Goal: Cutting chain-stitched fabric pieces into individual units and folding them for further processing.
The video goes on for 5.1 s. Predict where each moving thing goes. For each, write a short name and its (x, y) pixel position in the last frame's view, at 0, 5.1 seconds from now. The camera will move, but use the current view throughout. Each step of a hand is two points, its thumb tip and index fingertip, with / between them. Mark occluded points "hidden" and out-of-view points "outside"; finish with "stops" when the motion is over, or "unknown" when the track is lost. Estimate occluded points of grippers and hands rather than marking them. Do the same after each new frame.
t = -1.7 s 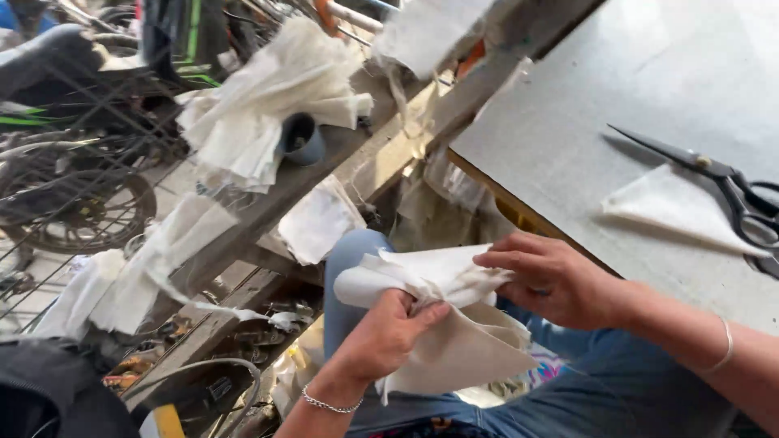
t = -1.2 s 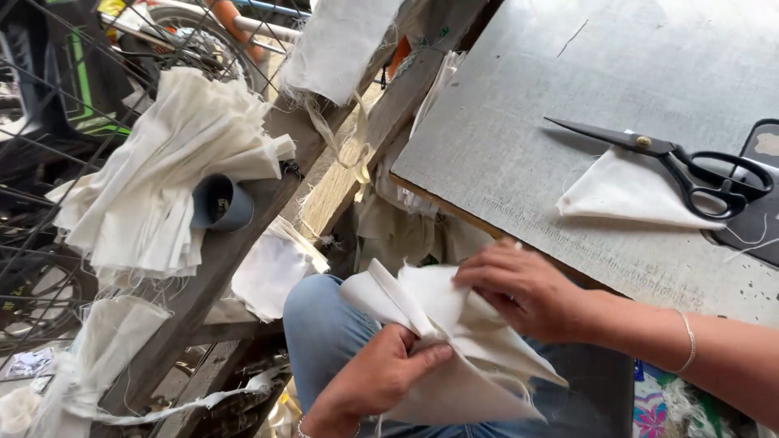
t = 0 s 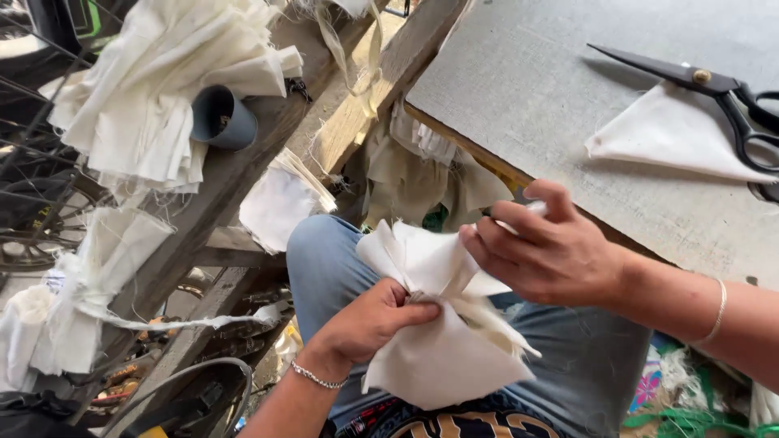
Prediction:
bunch of chain-stitched white fabric pieces: (441, 310) (384, 322)
left hand: (438, 313)/(448, 315) (443, 299)/(454, 290)

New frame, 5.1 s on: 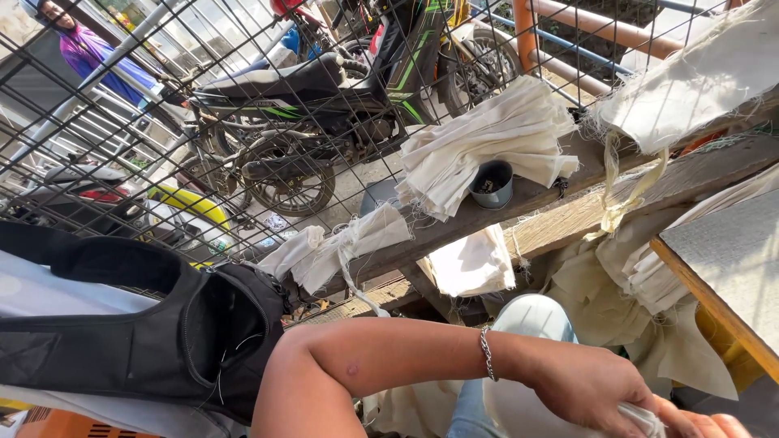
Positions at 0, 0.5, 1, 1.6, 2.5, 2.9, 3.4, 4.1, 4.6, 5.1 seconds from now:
bunch of chain-stitched white fabric pieces: (554, 414) (540, 413) (538, 413) (595, 422) (647, 433) (658, 410) (622, 408) (620, 426) outside (625, 408)
left hand: (643, 436)/(647, 437) outside/(584, 430) outside/(585, 420) outside/(582, 427) outside/(585, 417) (606, 406)/(590, 400) (627, 395)/(598, 392) (595, 434)/(589, 432) outside (575, 414)/(593, 419)

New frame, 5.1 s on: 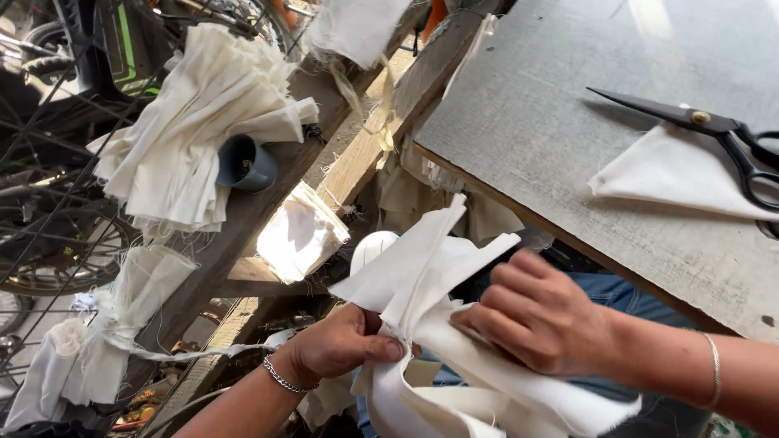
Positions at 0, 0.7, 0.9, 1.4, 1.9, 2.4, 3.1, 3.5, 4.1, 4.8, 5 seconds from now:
bunch of chain-stitched white fabric pieces: (426, 326) (392, 365) (383, 340) (398, 347) (406, 347) (415, 324) (404, 340) (410, 344) (407, 350) (395, 353) (392, 360)
left hand: (399, 353)/(421, 340) (363, 373)/(376, 375) (369, 356)/(369, 365) (384, 361)/(388, 373) (380, 353)/(391, 356) (375, 347)/(380, 356) (370, 353)/(374, 359) (381, 353)/(389, 360) (385, 354)/(392, 363) (376, 370)/(378, 375) (374, 367)/(380, 376)
right hand: (469, 326)/(464, 313) (407, 377)/(398, 364) (400, 340)/(398, 330) (437, 390)/(397, 374) (465, 299)/(462, 298) (448, 319)/(450, 317) (453, 347)/(446, 333) (456, 361)/(462, 346) (465, 347)/(446, 389) (466, 341)/(442, 336) (456, 309)/(458, 286)

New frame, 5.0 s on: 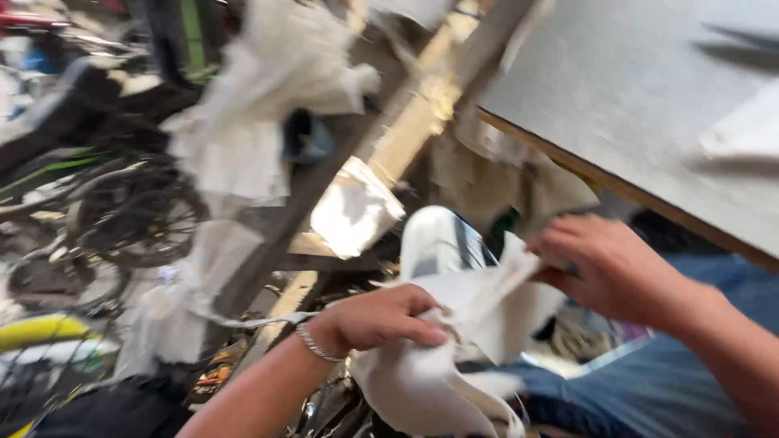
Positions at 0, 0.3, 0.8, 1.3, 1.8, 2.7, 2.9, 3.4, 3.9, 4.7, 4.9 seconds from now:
bunch of chain-stitched white fabric pieces: (460, 335) (468, 328) (463, 317) (470, 309) (465, 321) (464, 365) (467, 367) (466, 363) (456, 381) (495, 332) (489, 349)
left hand: (443, 341)/(448, 349) (438, 338)/(446, 350) (446, 325)/(460, 332) (452, 297)/(467, 299) (449, 320)/(455, 326) (446, 362)/(420, 363) (450, 369)/(434, 375) (453, 369)/(447, 378) (462, 390)/(451, 391) (490, 361)/(496, 346) (489, 370)/(498, 354)
right hand: (530, 284)/(531, 259) (547, 324)/(551, 314) (479, 345)/(479, 338) (488, 303)/(493, 300) (501, 357)/(516, 368) (566, 429)/(542, 388) (548, 428)/(527, 424) (527, 412)/(521, 405) (502, 377)/(485, 319) (550, 316)/(532, 298) (537, 329)/(516, 309)

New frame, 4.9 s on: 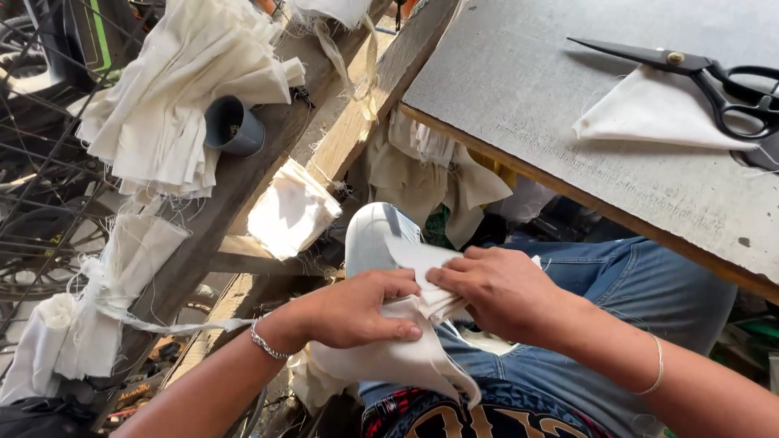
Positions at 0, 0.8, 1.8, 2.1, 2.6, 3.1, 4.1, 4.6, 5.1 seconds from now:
bunch of chain-stitched white fabric pieces: (420, 314) (414, 310) (452, 376) (443, 375) (453, 383) (448, 385) (453, 378) (457, 381) (442, 387)
left hand: (419, 327)/(427, 315) (417, 317)/(423, 302) (401, 424)/(406, 411) (403, 430)/(413, 400) (410, 435)/(426, 405) (410, 435)/(437, 390) (406, 425)/(446, 385) (407, 427)/(449, 401) (407, 432)/(418, 401)
right hand: (462, 295)/(443, 278) (457, 298)/(450, 286) (492, 343)/(479, 339) (499, 397)/(497, 385) (501, 359)/(498, 358) (514, 391)/(495, 396) (506, 398)/(504, 398) (508, 403)/(497, 381) (500, 436)/(486, 404)

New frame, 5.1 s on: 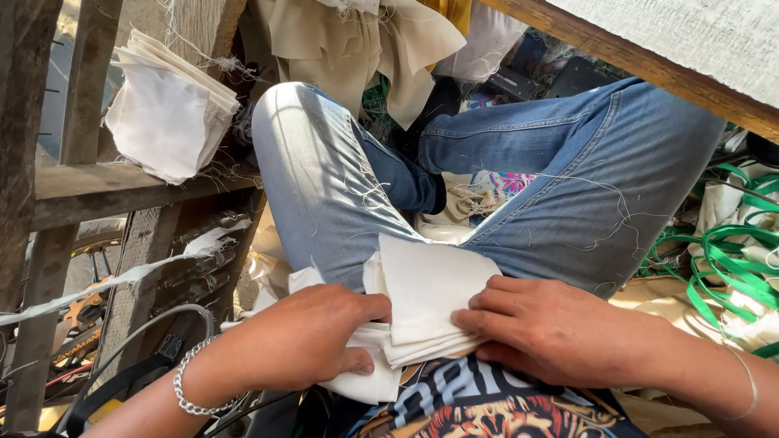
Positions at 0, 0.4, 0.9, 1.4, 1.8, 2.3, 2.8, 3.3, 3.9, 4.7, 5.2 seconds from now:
bunch of chain-stitched white fabric pieces: (402, 316) (387, 315) (356, 301) (360, 234) (379, 264) (302, 131) (315, 159) outside outside outside outside
black tailor's scissors: hidden hidden hidden outside outside outside outside outside outside outside (699, 68)
left hand: (367, 371)/(376, 332) (366, 347)/(380, 316) (341, 317)/(365, 285) (347, 252)/(344, 204) (328, 310)/(340, 285) (258, 165)/(248, 146) (261, 151)/(247, 165) outside outside outside outside
right hand: (473, 363)/(454, 328) (433, 340)/(435, 310) (459, 311)/(424, 281) (425, 191)/(416, 196) (430, 284)/(463, 257) (415, 163)/(415, 151) (411, 68)/(414, 70) outside outside outside (733, 134)/(726, 131)

